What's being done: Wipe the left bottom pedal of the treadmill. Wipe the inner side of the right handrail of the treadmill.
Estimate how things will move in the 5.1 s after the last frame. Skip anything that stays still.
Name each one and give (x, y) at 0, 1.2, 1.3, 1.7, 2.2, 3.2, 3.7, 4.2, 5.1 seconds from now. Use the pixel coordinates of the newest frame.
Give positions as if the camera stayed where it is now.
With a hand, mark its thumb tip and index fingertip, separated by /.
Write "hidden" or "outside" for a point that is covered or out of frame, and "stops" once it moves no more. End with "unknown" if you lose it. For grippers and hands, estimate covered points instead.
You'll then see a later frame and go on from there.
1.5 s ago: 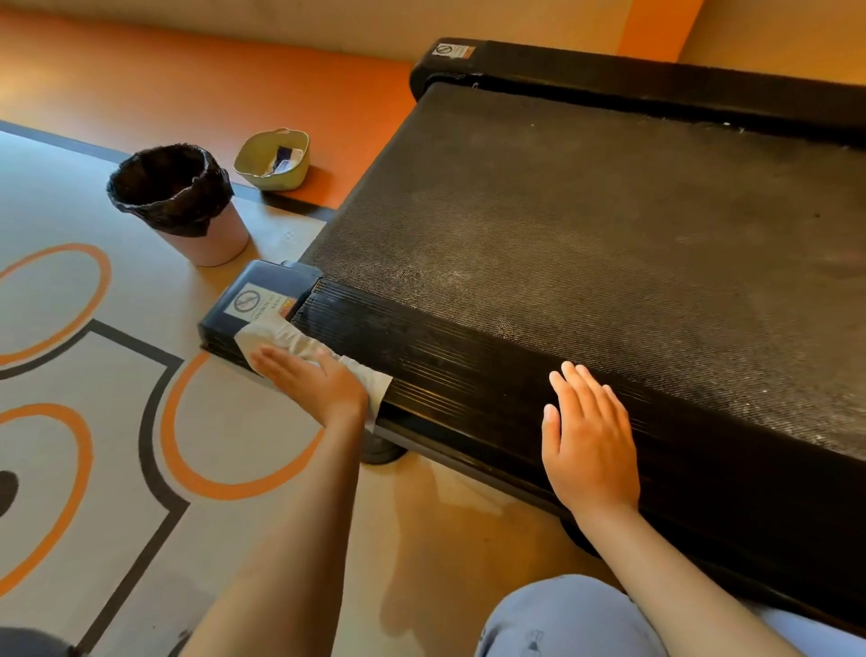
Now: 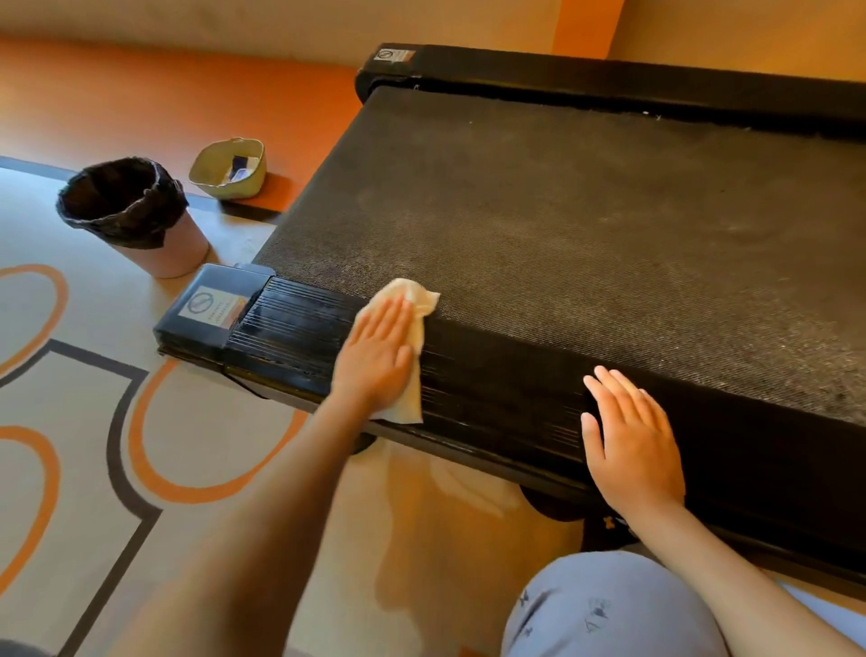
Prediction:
white cleaning wipe: (401, 350) (271, 346) (272, 346) (452, 384) (371, 464) outside hidden hidden outside
left hand: (408, 339)/(406, 297) (287, 337)/(245, 320) (281, 336)/(243, 325) (480, 394)/(484, 369) (357, 434)/(355, 414) outside unknown
right hand: (590, 413)/(591, 382) (586, 414)/(594, 385) (586, 414)/(591, 385) (592, 413)/(583, 387) (478, 435)/(467, 416) (39, 237)/(76, 252) unknown

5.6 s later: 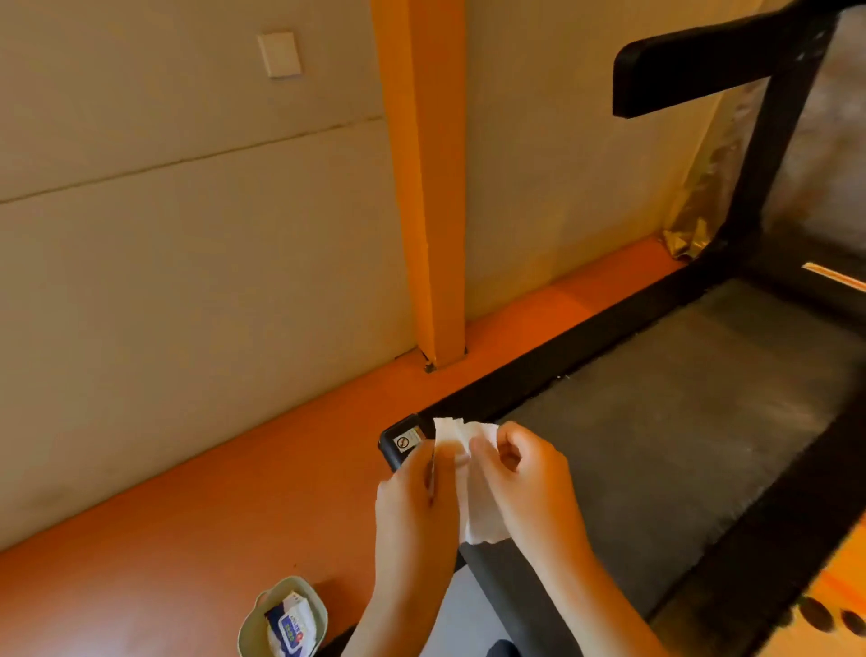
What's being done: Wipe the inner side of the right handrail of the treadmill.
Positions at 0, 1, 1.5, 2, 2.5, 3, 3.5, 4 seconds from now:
white cleaning wipe: (468, 477) (671, 278) (710, 131) outside (857, 33) (814, 39) (802, 15) (812, 4)
left hand: (440, 450)/(453, 479) (658, 245)/(679, 241) (697, 97)/(691, 116) outside (772, 10)/(785, 1) outside (774, 15)/(760, 16) (778, 9)/(760, 20)
right hand: (472, 436)/(484, 458) (695, 272)/(684, 278) (741, 141)/(741, 140) outside (865, 32)/(864, 22) (828, 27)/(816, 43) (806, 12)/(797, 19) outside/(798, 17)

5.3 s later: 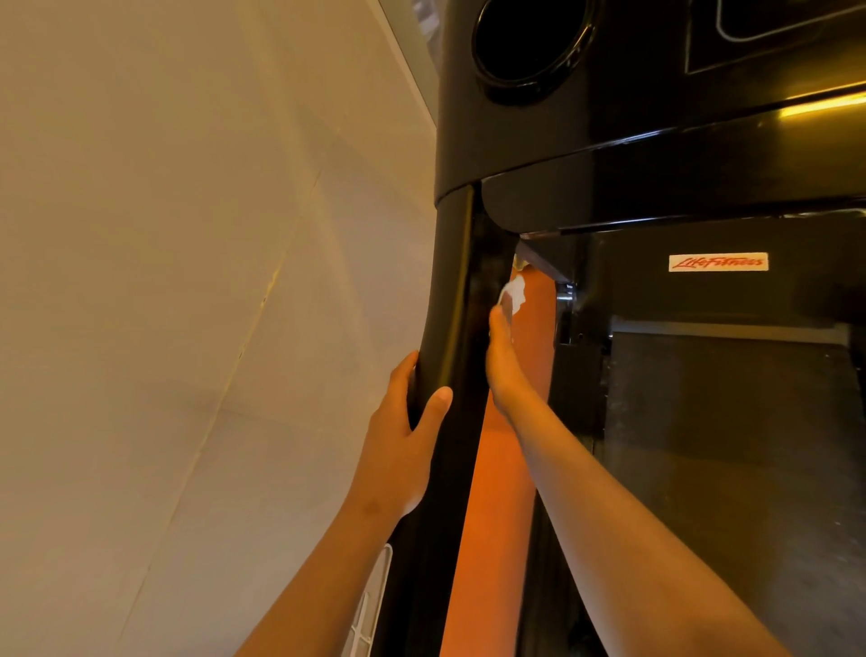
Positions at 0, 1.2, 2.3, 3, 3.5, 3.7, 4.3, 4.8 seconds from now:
white cleaning wipe: (510, 301) (477, 328) (498, 319) (494, 402) (480, 368) (467, 441) (470, 432) (469, 450)
left hand: (448, 388)/(427, 345) (450, 374)/(423, 343) (448, 384)/(425, 343) (410, 501)/(399, 446) (409, 499)/(402, 446) (408, 489)/(405, 449) (405, 484)/(404, 451) (407, 496)/(399, 445)
right hand: (485, 300)/(499, 295) (462, 384)/(471, 332) (484, 329)/(485, 312) (476, 409)/(479, 381) (459, 402)/(471, 346) (445, 507)/(459, 424) (440, 479)/(466, 410) (437, 508)/(459, 446)

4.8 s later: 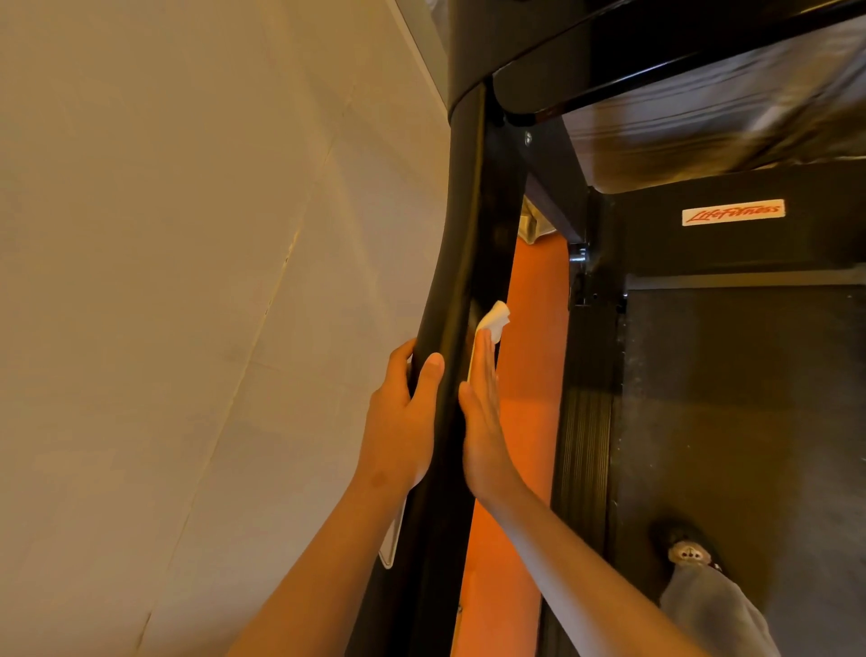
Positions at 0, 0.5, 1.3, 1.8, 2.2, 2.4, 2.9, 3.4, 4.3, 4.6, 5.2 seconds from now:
white cleaning wipe: (490, 329) (496, 353) (485, 391) (473, 399) (466, 441) (485, 414) (478, 431) (500, 414) (481, 466) (473, 504) (468, 438)
left hand: (435, 354)/(424, 331) (431, 351)/(425, 333) (404, 491)/(405, 445) (403, 488)/(408, 446) (404, 473)/(409, 446) (409, 505)/(397, 451) (407, 525)/(398, 468) (408, 523)/(401, 473) (404, 506)/(402, 484) (403, 506)/(403, 482) (399, 502)/(404, 474)
right hand: (462, 378)/(480, 331) (468, 390)/(487, 349) (453, 437)/(474, 383) (441, 468)/(465, 392) (432, 524)/(455, 435) (451, 469)/(468, 389) (444, 485)/(468, 412) (467, 437)/(487, 397) (438, 495)/(468, 443) (434, 577)/(459, 475) (426, 505)/(456, 395)

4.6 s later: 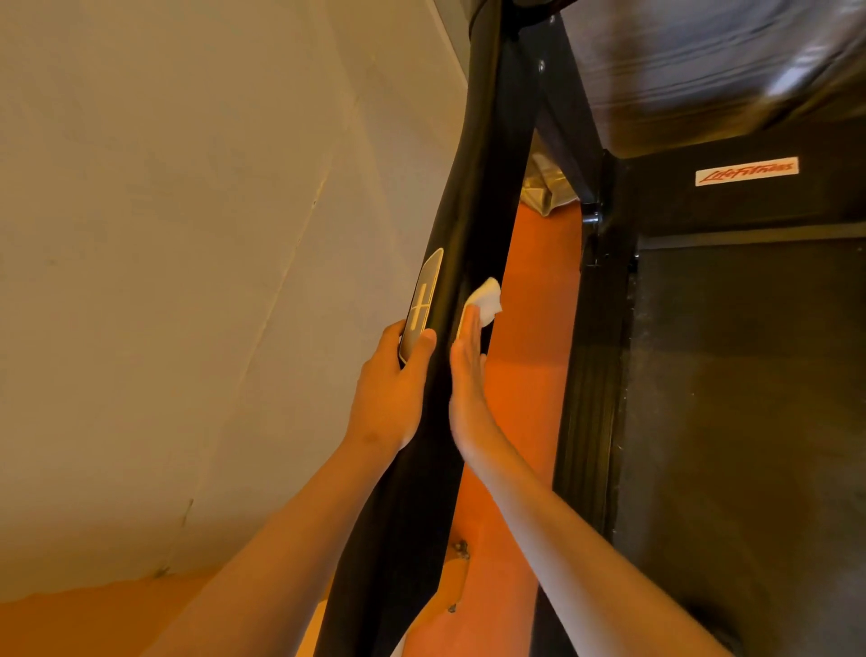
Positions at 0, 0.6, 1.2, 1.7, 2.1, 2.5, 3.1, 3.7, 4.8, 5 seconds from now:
white cleaning wipe: (483, 306) (480, 247) (447, 407) (456, 366) (443, 425) (455, 426) (479, 403) (476, 420) (474, 351) (478, 388)
left hand: (424, 328)/(423, 325) (421, 323)/(425, 319) (381, 431)/(395, 405) (376, 431)/(399, 408) (373, 430)/(398, 409) (379, 430)/(393, 405) (380, 426)/(386, 401) stops
right hand: (451, 342)/(472, 302) (447, 273)/(471, 234) (393, 467)/(437, 401) (390, 420)/(446, 360) (398, 496)/(430, 434) (410, 482)/(446, 419) (441, 431)/(471, 393) (433, 450)/(469, 407) (454, 377)/(473, 341) (447, 407)/(470, 375)

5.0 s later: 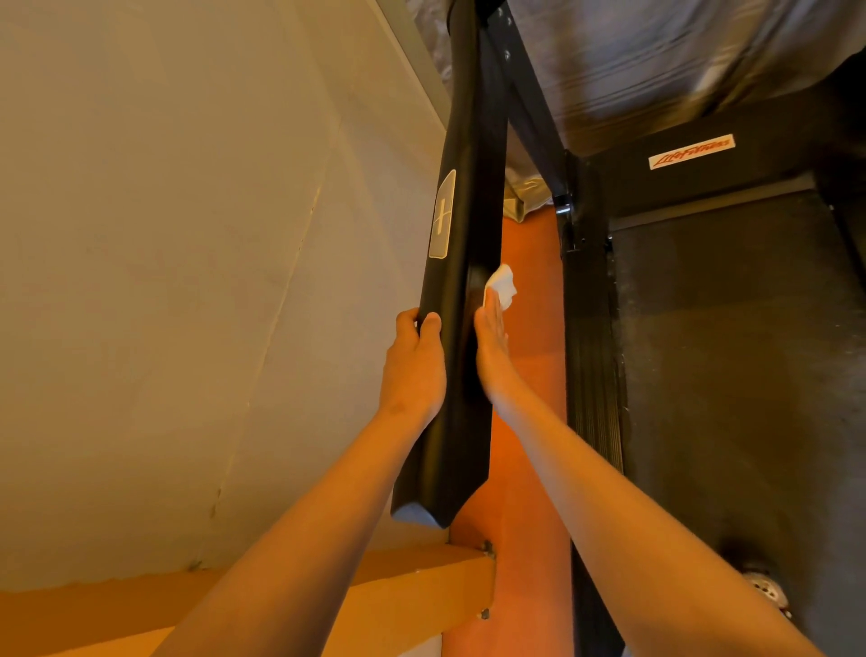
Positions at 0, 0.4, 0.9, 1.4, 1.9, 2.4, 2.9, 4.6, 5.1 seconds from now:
white cleaning wipe: (499, 290) (485, 287) (468, 341) (477, 414) (490, 413) (500, 413) (472, 478) (781, 390) hidden
left hand: (428, 311)/(424, 305) (438, 320)/(425, 306) (409, 413)/(413, 376) (411, 424)/(408, 384) (410, 421)/(405, 384) (411, 420)/(405, 383) (411, 421)/(404, 384) (692, 384)/(724, 359) unknown
right hand: (475, 304)/(489, 287) (449, 310)/(475, 278) (436, 392)/(456, 335) (445, 475)/(462, 415) (461, 453)/(479, 407) (464, 444)/(481, 401) (430, 570)/(455, 474) (839, 352)/(773, 338) unknown

